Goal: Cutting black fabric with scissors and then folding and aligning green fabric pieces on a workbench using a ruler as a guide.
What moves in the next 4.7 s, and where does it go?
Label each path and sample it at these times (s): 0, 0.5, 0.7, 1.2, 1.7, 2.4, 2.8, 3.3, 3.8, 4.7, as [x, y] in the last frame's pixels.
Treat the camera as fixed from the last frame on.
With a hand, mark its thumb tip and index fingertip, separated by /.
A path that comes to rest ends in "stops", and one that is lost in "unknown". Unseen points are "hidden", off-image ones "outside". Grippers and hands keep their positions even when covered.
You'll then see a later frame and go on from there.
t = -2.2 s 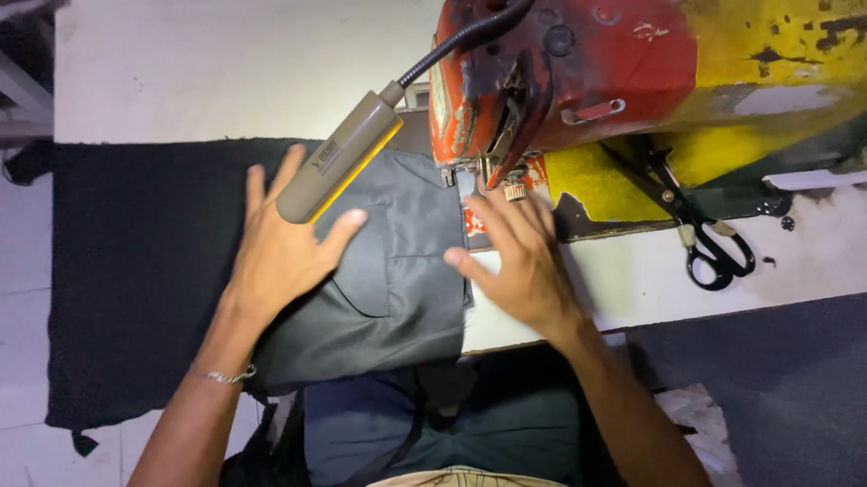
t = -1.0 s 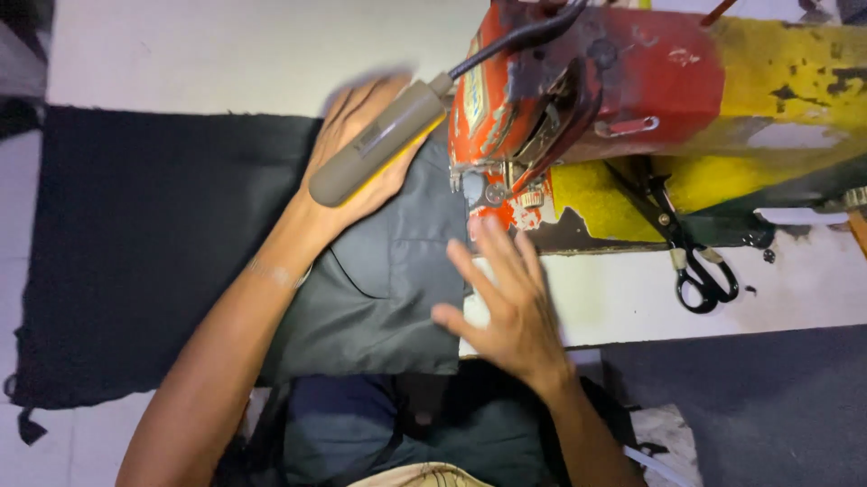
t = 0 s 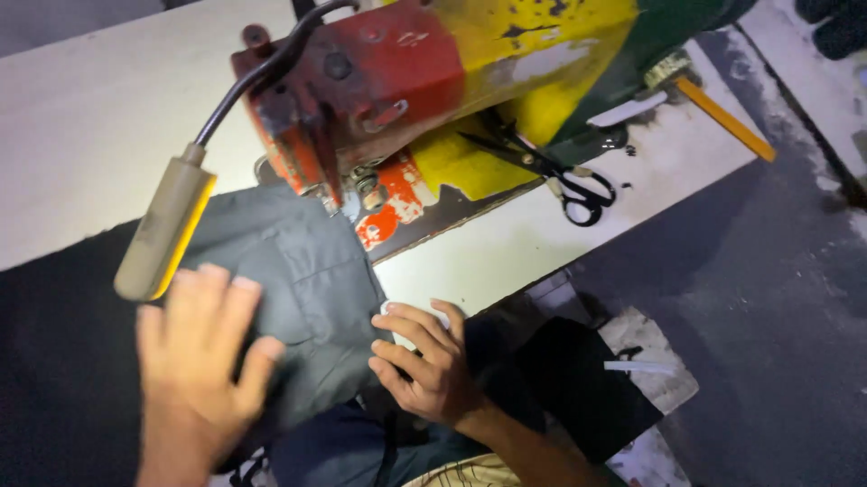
black fabric panel with pocket: [176, 352] [176, 352] [176, 352] [176, 352] [176, 352] [176, 352] [155, 351] [152, 358] [146, 357] [138, 353]
black-handled scissors: [545, 168] [545, 168] [536, 165] [516, 161] [539, 172] stops
narrow black fabric strip: hidden hidden hidden hidden [362, 331] [318, 245] [328, 226] [311, 222] [310, 225] [300, 225]
left hand: [266, 341]/[240, 294] [320, 395]/[305, 345] [329, 379]/[315, 341] [310, 396]/[295, 361] [364, 367]/[319, 310] [304, 258]/[304, 255] [303, 241]/[311, 243] [300, 258]/[283, 224] [285, 241]/[278, 228] [262, 234]/[259, 230]
right hand: [373, 354]/[378, 353] [557, 183]/[567, 168] [535, 171]/[548, 159] [531, 162]/[531, 158] [406, 317]/[408, 316] [343, 314]/[349, 292] [352, 319]/[357, 305] [347, 230]/[337, 211] [340, 220]/[345, 220] [346, 212]/[345, 213]

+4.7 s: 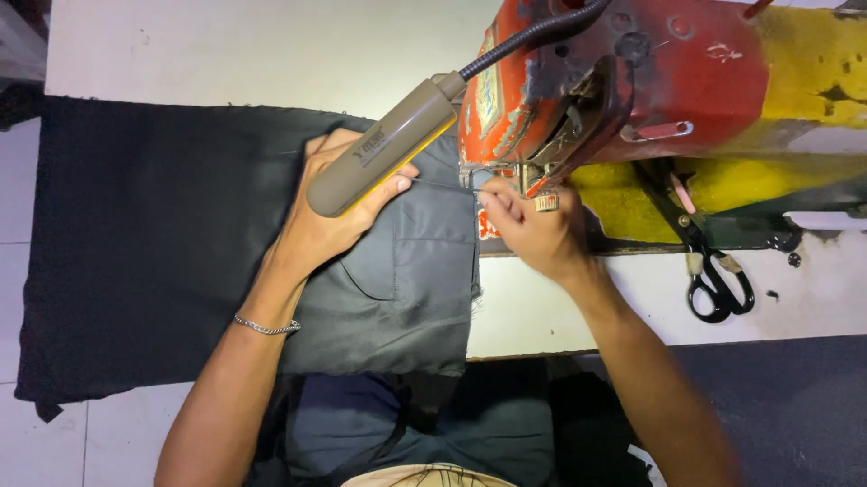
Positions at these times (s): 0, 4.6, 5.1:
black fabric panel with pocket: [251, 243] hidden [237, 256]
right hand: [488, 194]/[485, 193] [511, 245]/[517, 203] [530, 198]/[539, 186]

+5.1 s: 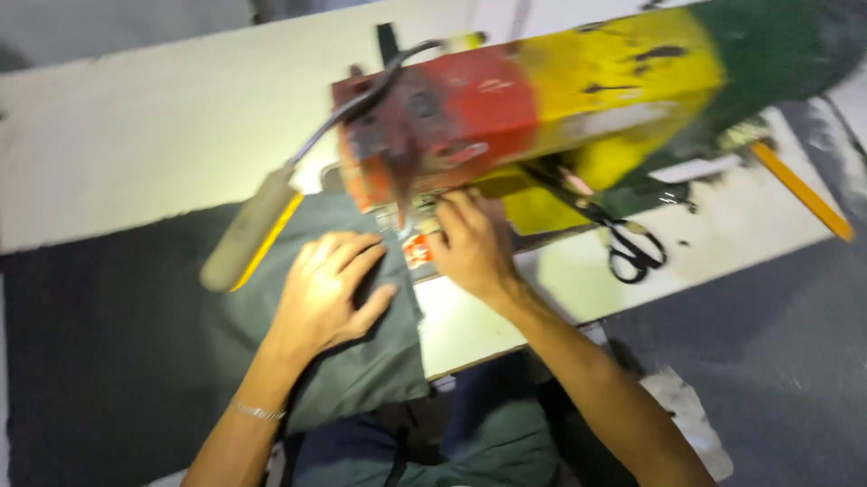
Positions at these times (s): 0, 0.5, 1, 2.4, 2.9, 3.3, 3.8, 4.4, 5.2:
black fabric panel with pocket: [203, 352] [195, 349] [206, 340] [200, 338] [195, 342] [189, 344] [197, 342] [187, 343] [181, 338]
left hand: [392, 289]/[383, 252] [400, 317]/[378, 261] [336, 312]/[313, 257] [384, 296]/[366, 235] [388, 300]/[373, 236] [388, 301]/[374, 237] [386, 300]/[372, 238] [388, 292]/[370, 231] [360, 306]/[356, 251]
right hand: [434, 227]/[436, 215] [392, 263]/[376, 243] [382, 288]/[380, 245] [638, 189]/[670, 165] [626, 197]/[670, 165] [626, 201]/[669, 172] [634, 199]/[656, 187] [633, 205]/[675, 177] [377, 366]/[384, 321]

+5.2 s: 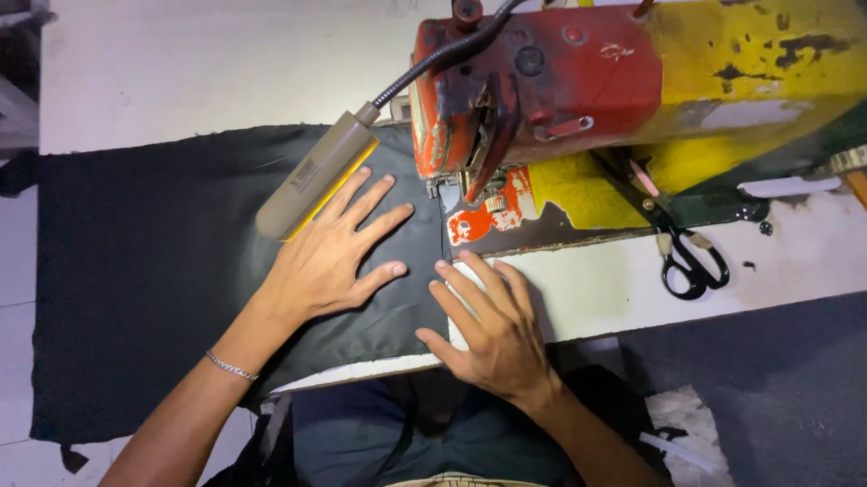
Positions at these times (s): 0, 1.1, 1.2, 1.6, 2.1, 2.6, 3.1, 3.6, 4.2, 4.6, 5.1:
black fabric panel with pocket: [224, 271] [220, 268] [220, 268] [226, 250] [220, 239] [257, 235] [228, 244] stops
narrow black fabric strip: hidden hidden hidden hidden hidden hidden hidden [418, 301] [420, 241] [416, 241] [399, 250]
left hand: [406, 266]/[410, 209] [424, 265]/[425, 218] [424, 264]/[426, 217] [424, 251]/[423, 205] [402, 229]/[389, 167] [360, 240]/[351, 173] [347, 298]/[338, 236] [427, 317]/[414, 272] [390, 244]/[382, 234] [394, 242]/[383, 232] [339, 248]/[337, 231]
right hand: [417, 329]/[431, 286] [423, 310]/[438, 276] [420, 310]/[438, 276] [431, 280]/[438, 262] [430, 279]/[437, 253] [542, 204]/[542, 197] [574, 108]/[597, 89] [458, 294]/[458, 293] [449, 270]/[453, 254] [437, 280]/[439, 239] [437, 283]/[439, 241]

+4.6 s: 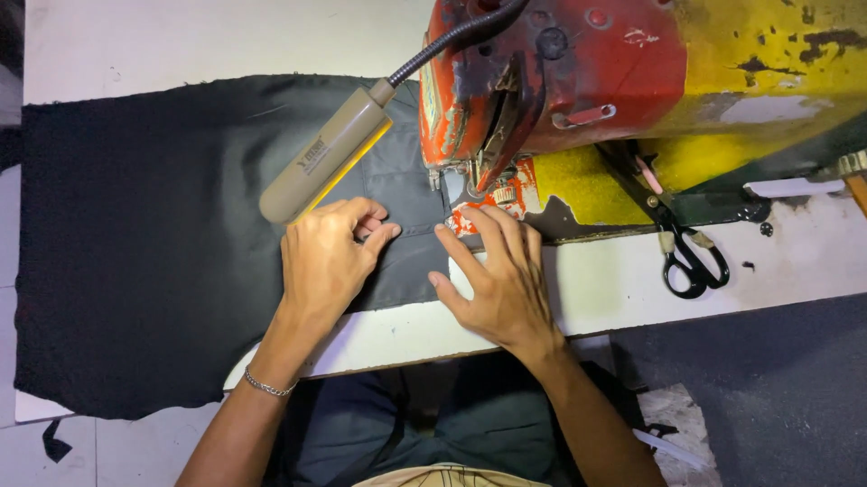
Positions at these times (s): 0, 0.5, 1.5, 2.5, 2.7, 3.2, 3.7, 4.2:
narrow black fabric strip: [413, 230] [395, 238] [400, 223] [402, 231] [399, 234] [395, 239] [424, 227] [423, 225]
left hand: [391, 230]/[380, 219] [333, 233]/[332, 216] [359, 226]/[355, 235] [367, 232]/[360, 231] [356, 232]/[352, 230] [352, 245]/[328, 229] [420, 238]/[430, 227] [419, 244]/[429, 227]
right hand: [434, 270]/[438, 228] [433, 273]/[436, 230] [438, 255]/[446, 210] [436, 260]/[432, 229] [437, 261]/[433, 230] [439, 262]/[435, 235] [442, 257]/[438, 227] [444, 257]/[437, 224]

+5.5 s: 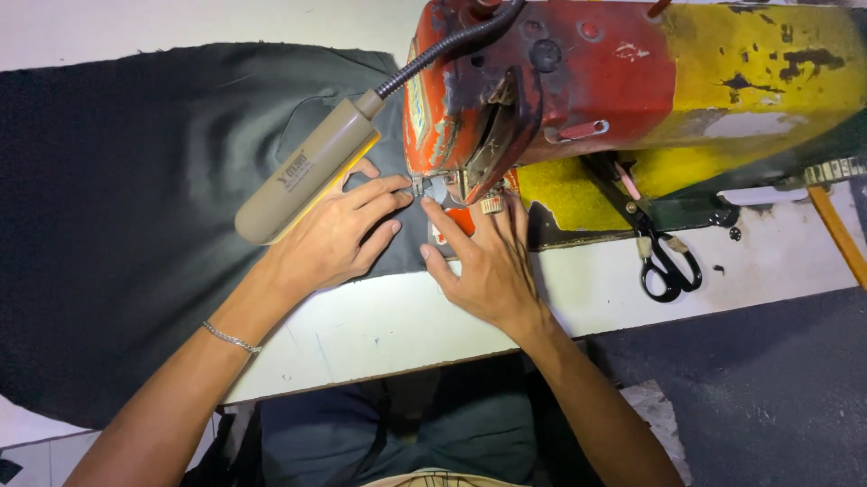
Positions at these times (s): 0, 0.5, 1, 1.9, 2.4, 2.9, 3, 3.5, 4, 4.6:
black fabric panel with pocket: [190, 203] [163, 190] [167, 186] [161, 194] [151, 196] [147, 194] [131, 192] [64, 255] [62, 297] [81, 278]
black-handled scissors: [641, 223] [641, 223] [641, 223] [641, 223] [641, 223] [641, 223] [641, 223] [635, 225] [413, 399] [388, 379]
left hand: [399, 219]/[408, 205] [349, 205]/[355, 162] [371, 181]/[350, 118] [398, 181]/[393, 131] [389, 171]/[384, 116] [394, 176]/[389, 122] [367, 171]/[358, 108] [457, 317]/[458, 252] [256, 267]/[240, 203] [267, 275]/[264, 216]
right hand: [427, 247]/[422, 201] [408, 291]/[406, 253] [446, 293]/[446, 263] [702, 214]/[719, 202] unknown

